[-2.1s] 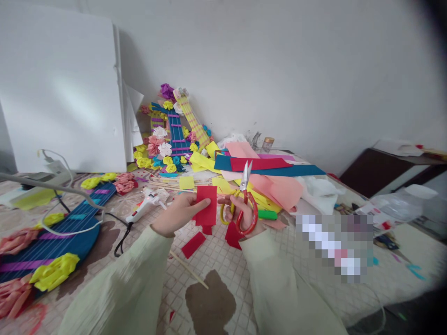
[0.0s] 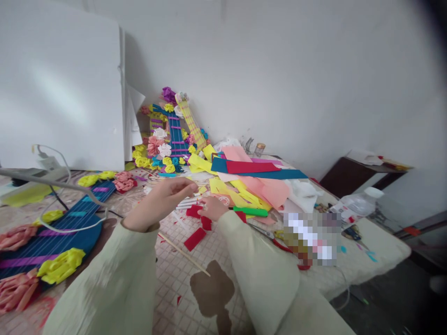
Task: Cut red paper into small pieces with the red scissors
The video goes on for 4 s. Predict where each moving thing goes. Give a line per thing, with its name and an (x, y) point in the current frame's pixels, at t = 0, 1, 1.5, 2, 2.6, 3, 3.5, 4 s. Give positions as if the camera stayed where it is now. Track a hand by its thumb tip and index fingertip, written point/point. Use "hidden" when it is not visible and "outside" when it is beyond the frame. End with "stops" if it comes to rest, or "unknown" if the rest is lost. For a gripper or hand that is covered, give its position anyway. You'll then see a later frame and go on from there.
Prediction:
red-handled scissors: (281, 242) (281, 242) (281, 242) (296, 245) (257, 174) (238, 174) (240, 185) (237, 191)
small red paper piece: (194, 211) (197, 203) (215, 203) (217, 198) (215, 194) (210, 194) (196, 183) (210, 205)
left hand: (198, 187)/(199, 195) (201, 193)/(198, 194) (216, 199)/(206, 210) (219, 197)/(207, 209) (216, 192)/(207, 205) (214, 192)/(210, 203) (200, 180)/(199, 190) (215, 202)/(208, 214)
right hand: (199, 214)/(199, 206) (201, 197)/(201, 196) unknown

